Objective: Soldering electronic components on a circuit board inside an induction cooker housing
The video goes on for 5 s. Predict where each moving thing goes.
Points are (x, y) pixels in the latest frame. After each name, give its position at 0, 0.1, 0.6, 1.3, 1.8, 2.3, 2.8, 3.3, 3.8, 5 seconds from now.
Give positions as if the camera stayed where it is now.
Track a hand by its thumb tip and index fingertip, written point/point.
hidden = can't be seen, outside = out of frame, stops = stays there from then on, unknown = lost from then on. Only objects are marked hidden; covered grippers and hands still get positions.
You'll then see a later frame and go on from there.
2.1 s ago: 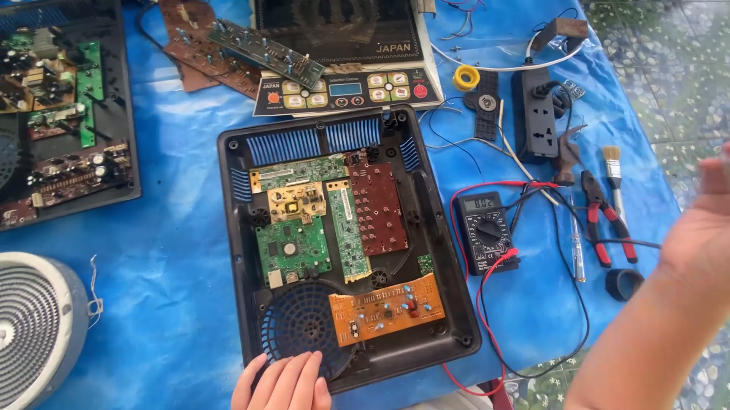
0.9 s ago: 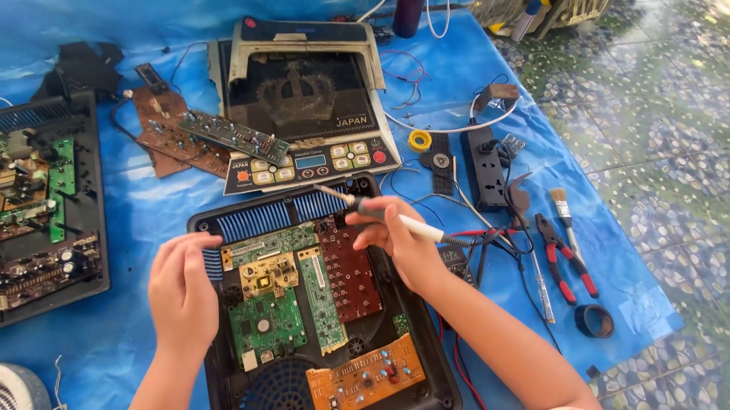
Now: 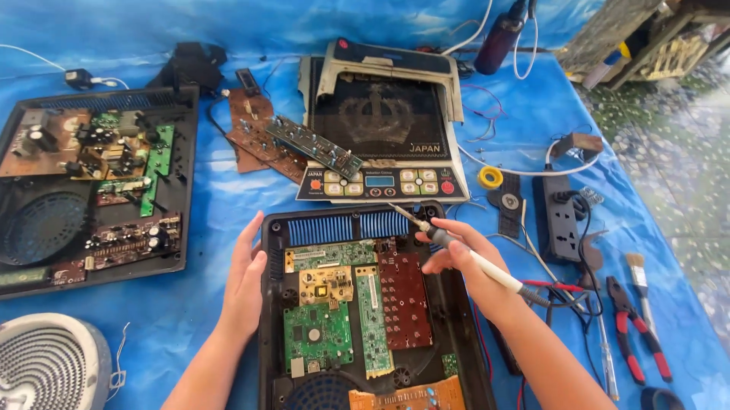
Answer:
white and grey soldering iron: (470, 256) (465, 265) (476, 273) (469, 265) (468, 276) (461, 277) (462, 278) (461, 277) (466, 278) (464, 283)
left hand: (261, 254)/(262, 216) (263, 252)/(262, 215) (262, 250)/(269, 218) (261, 252)/(272, 220) stops
right hand: (448, 242)/(432, 225) (431, 249)/(424, 231) (439, 248)/(434, 260) (437, 244)/(432, 255) (428, 254)/(426, 259) (422, 257)/(422, 259) (421, 256)/(422, 261) (421, 258)/(422, 264) (430, 256)/(427, 263) (422, 265)/(419, 270)

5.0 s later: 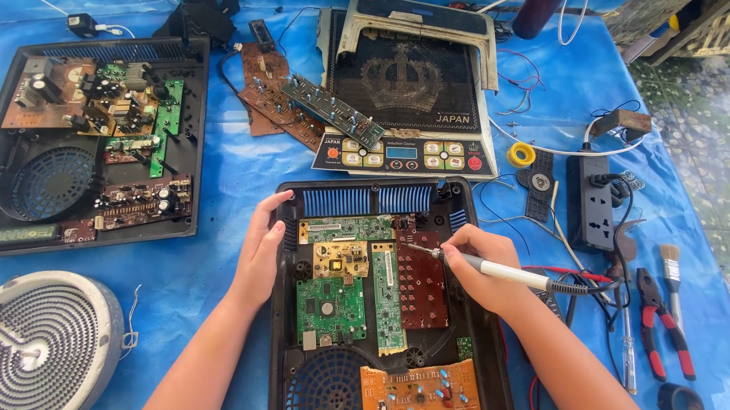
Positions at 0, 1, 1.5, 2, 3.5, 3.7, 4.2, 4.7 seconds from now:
right hand: (445, 246)/(441, 251) (449, 244)/(442, 251) (450, 244)/(443, 253) (446, 243)/(446, 257) (443, 246)/(446, 259) (447, 246)/(448, 259) (460, 245)/(457, 257) (467, 246)/(465, 260)

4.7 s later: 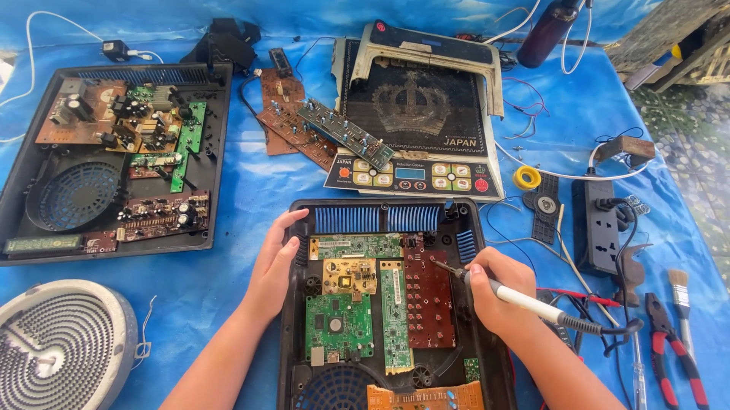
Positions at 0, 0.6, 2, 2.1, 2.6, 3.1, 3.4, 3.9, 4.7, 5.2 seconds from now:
white and grey soldering iron: (506, 294) (508, 292) (496, 295) (497, 295) (502, 294) (499, 278) stops
right hand: (474, 265)/(472, 279) (480, 261)/(471, 271) (466, 263)/(458, 274) (468, 263)/(459, 273) (471, 260)/(461, 270) (459, 258)/(448, 272) (463, 256)/(453, 277) (459, 259)/(451, 281) (456, 261)/(464, 288) (456, 262)/(459, 288)

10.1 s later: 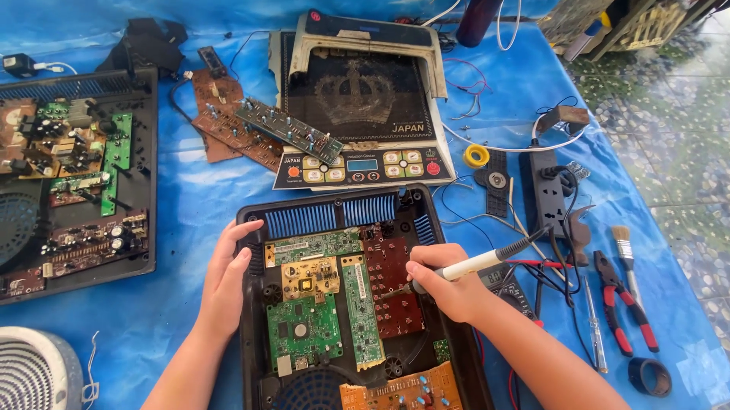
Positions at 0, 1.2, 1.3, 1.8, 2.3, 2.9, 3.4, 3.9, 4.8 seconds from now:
white and grey soldering iron: (454, 271) (444, 283) (438, 285) (436, 286) (433, 290) (438, 290) (439, 290) (434, 287) (434, 284)
right hand: (409, 263)/(425, 288) (397, 273)/(403, 297) (393, 275)/(397, 296) (390, 279)/(395, 299) (390, 281)/(392, 299) (397, 291)/(382, 302) (398, 295)/(382, 304) (390, 279)/(390, 295) (391, 277)/(388, 288)

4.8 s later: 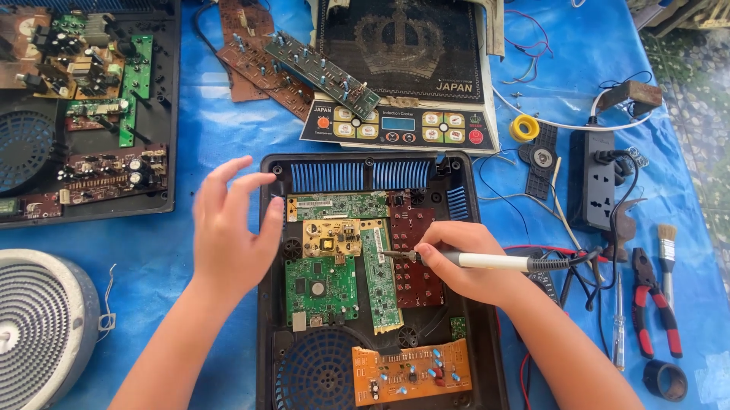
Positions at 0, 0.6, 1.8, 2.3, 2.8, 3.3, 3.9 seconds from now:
white and grey soldering iron: (469, 260) (470, 260) (476, 254) (480, 247) (487, 238) stops
left hand: (275, 203)/(278, 180) (392, 338)/(383, 301) (387, 335)/(383, 307) (388, 345)/(385, 302) (388, 346)/(387, 302) (387, 345)/(388, 301) (376, 332)/(384, 303)
right hand: (423, 247)/(418, 258) (420, 246)/(429, 260) (422, 243)/(428, 257) (430, 235)/(427, 250) (438, 226)/(432, 245) stops

